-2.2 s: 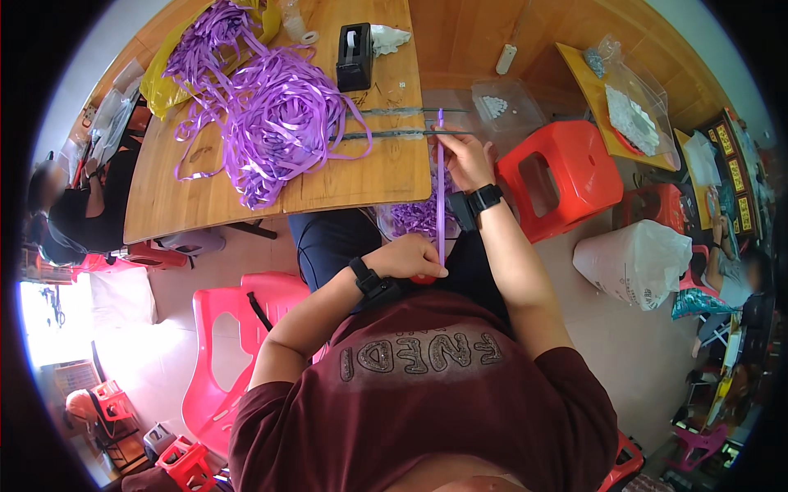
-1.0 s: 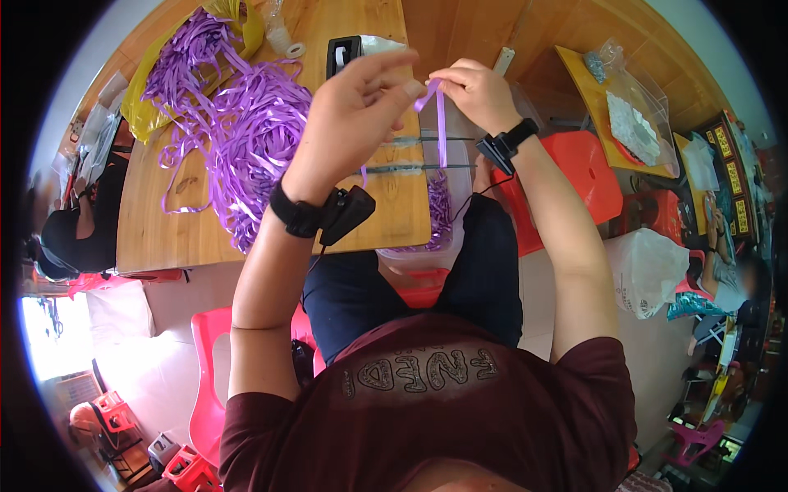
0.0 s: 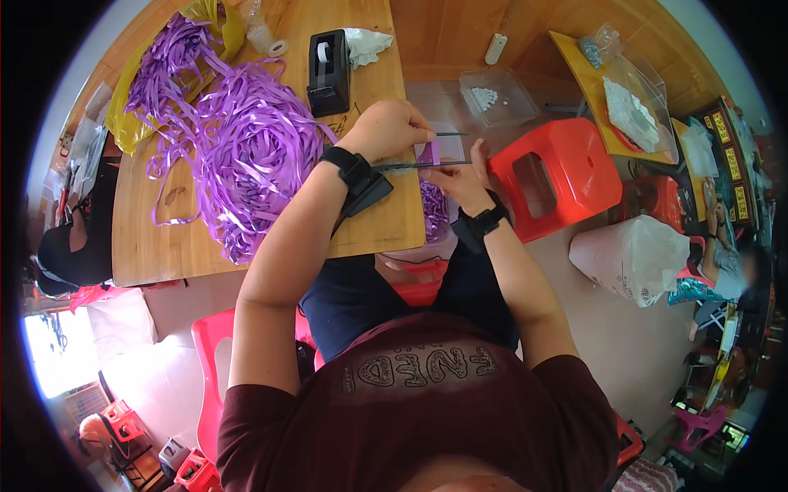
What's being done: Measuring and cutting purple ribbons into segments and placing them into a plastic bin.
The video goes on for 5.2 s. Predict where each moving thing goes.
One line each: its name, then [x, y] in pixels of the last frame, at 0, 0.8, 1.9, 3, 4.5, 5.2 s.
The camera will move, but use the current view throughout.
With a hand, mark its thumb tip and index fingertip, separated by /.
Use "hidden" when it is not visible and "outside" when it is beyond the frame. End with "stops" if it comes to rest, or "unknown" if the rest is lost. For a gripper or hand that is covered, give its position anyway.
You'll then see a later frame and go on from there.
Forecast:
purple satin ribbon strip: [432, 153] [439, 185] [436, 136] [436, 150] stops
left hand: [431, 137]/[424, 135] [428, 131]/[422, 131] [428, 121]/[425, 117] [436, 158]/[420, 178] stops
right hand: [429, 174]/[424, 170] [448, 258]/[443, 248] [433, 118]/[427, 112] [440, 168]/[432, 173] [447, 218]/[432, 217] [439, 221]/[439, 223]

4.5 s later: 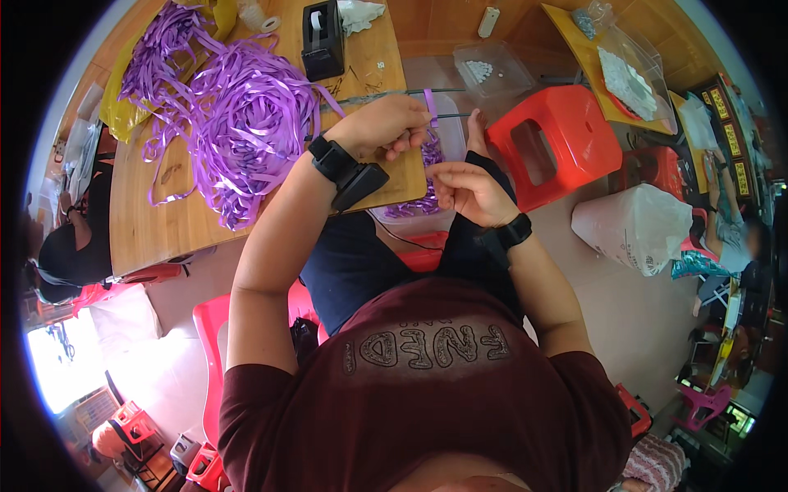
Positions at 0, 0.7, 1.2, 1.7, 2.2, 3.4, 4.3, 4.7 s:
right hand: [445, 173]/[430, 174] [438, 174]/[437, 178] [429, 94]/[432, 97] [431, 103]/[440, 101] [434, 107]/[459, 102] [452, 100]/[436, 113] [442, 94]/[421, 102] [434, 108]/[423, 113]

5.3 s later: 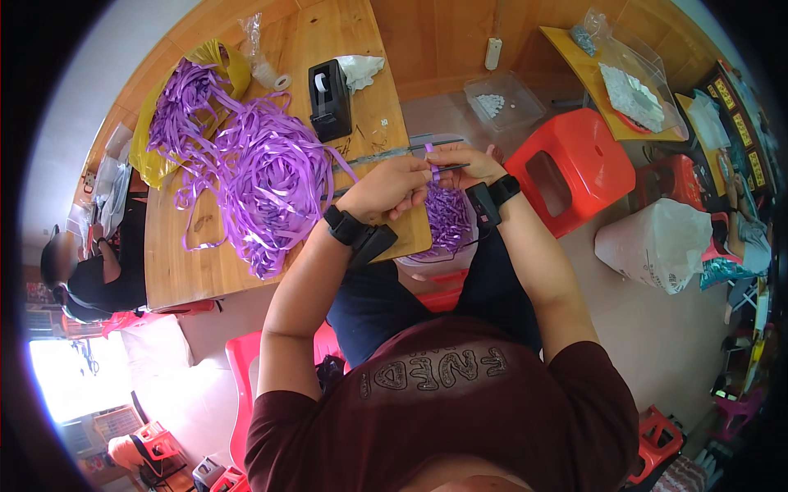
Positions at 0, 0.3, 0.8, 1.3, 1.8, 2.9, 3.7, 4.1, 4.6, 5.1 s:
purple satin ribbon strip: [432, 164] [439, 162] [478, 162] hidden hidden hidden hidden hidden hidden hidden
purple satin ribbon strip: [342, 164] [342, 164] [342, 164] [338, 194] [412, 184] [393, 212] [402, 216] stops
purple satin ribbon strip: hidden hidden hidden hidden hidden hidden [417, 235] [417, 235] [409, 241] [447, 205]
left hand: [428, 176]/[433, 186] [412, 189]/[423, 183] [327, 197]/[331, 186] [350, 224]/[343, 218] [327, 214]/[324, 192] [348, 228]/[342, 214] [310, 256]/[285, 235] [283, 295]/[255, 268] [250, 320]/[219, 310] [331, 233]/[319, 205]
right hand: [433, 152]/[424, 160] [439, 155]/[434, 159] [471, 141]/[467, 152] [469, 163]/[467, 156] [444, 202]/[435, 192] [441, 177]/[420, 167] [420, 260]/[420, 261] [421, 259]/[415, 255] [421, 255]/[423, 258] [442, 207]/[440, 208]

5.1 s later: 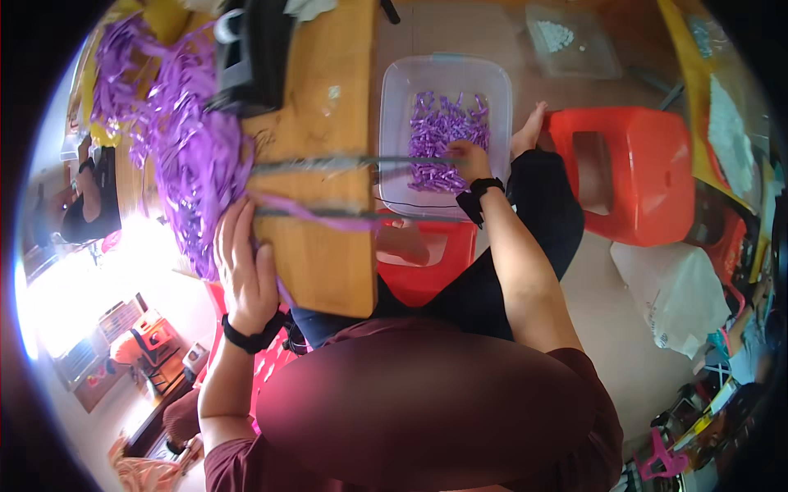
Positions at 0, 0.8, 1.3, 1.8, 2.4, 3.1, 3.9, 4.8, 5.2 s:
purple satin ribbon strip: [339, 221] [339, 221] [339, 221] [339, 221] [339, 221] [310, 198] [402, 280] [474, 215] [471, 189]
purple satin ribbon strip: [451, 157] [460, 263] [121, 129] [204, 97] [228, 98] stops
left hand: [259, 249]/[243, 211] [270, 236]/[247, 206] [265, 248]/[261, 233] [257, 250]/[248, 234] [219, 245]/[216, 232] [197, 273]/[228, 280] [368, 336]/[393, 331] [412, 263]/[432, 243] [418, 298]/[435, 271]
right hand: [447, 153]/[444, 151] outside [112, 91]/[138, 34] [222, 71]/[227, 52] [120, 156]/[122, 123] [283, 278]/[289, 267] [426, 320]/[401, 299] [492, 238]/[478, 217] [499, 173]/[475, 148]

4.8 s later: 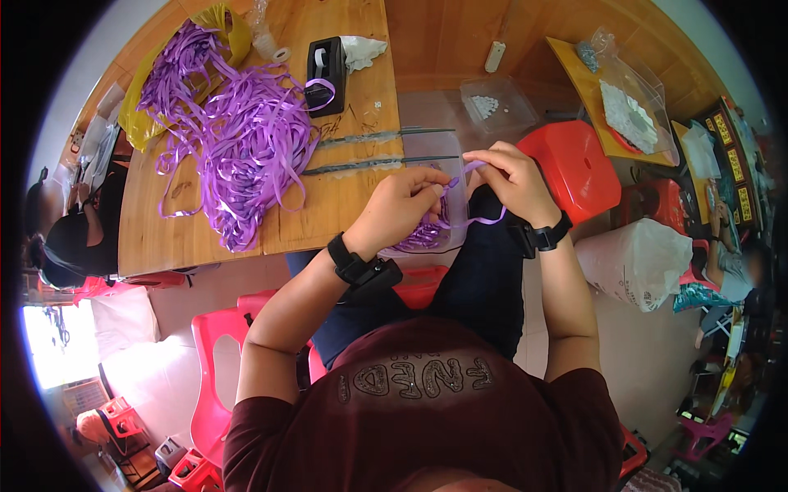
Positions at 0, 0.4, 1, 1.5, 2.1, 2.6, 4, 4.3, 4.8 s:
purple satin ribbon strip: [465, 178] [460, 164] [448, 133] [420, 156] [424, 192] [426, 201] [426, 174] [424, 173] [422, 181]
left hand: [438, 192]/[446, 186] [447, 212]/[453, 197] [412, 151]/[415, 140] [410, 151]/[419, 129] [434, 276]/[438, 265] [428, 283]/[423, 281] [428, 221]/[423, 224] [430, 223]/[421, 221] [429, 226]/[423, 230]
right hand: [481, 170]/[471, 156] [475, 144]/[461, 129] [442, 124]/[427, 121] [421, 165]/[414, 170] [420, 256]/[418, 263] [425, 250]/[419, 262] [437, 246]/[435, 247] [418, 185]/[424, 185] [419, 177]/[412, 173]

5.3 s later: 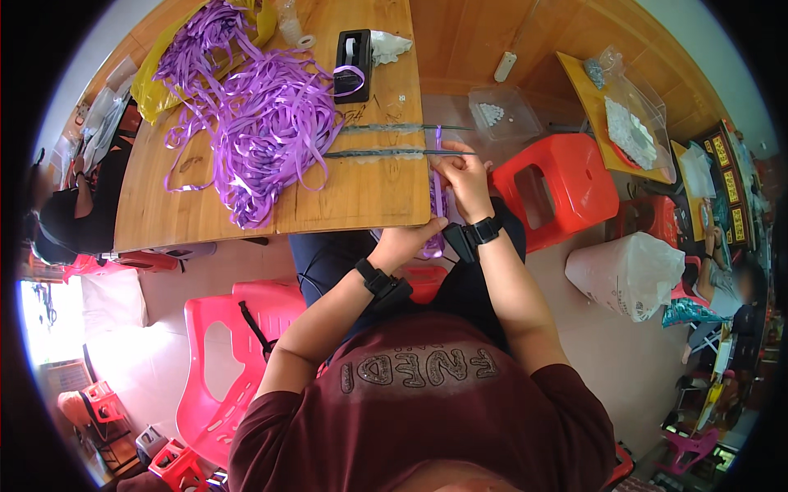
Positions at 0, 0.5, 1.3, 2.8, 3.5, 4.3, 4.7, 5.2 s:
purple satin ribbon strip: [437, 180] [441, 213] [458, 157] [440, 146] [436, 175] [447, 156] [441, 119] [438, 123]
left hand: [444, 220]/[438, 224] [443, 283]/[438, 281] [440, 205]/[443, 182] [436, 128]/[431, 128] [433, 127]/[430, 127] [436, 117]/[431, 121] [422, 95]/[418, 101] [430, 109]/[425, 111]
right hand: [437, 156]/[435, 152] [437, 160]/[433, 166] [462, 136]/[450, 125] [426, 158]/[432, 149] [433, 229]/[433, 225] [459, 212]/[452, 193] [441, 103]/[436, 85] [433, 110]/[433, 100]

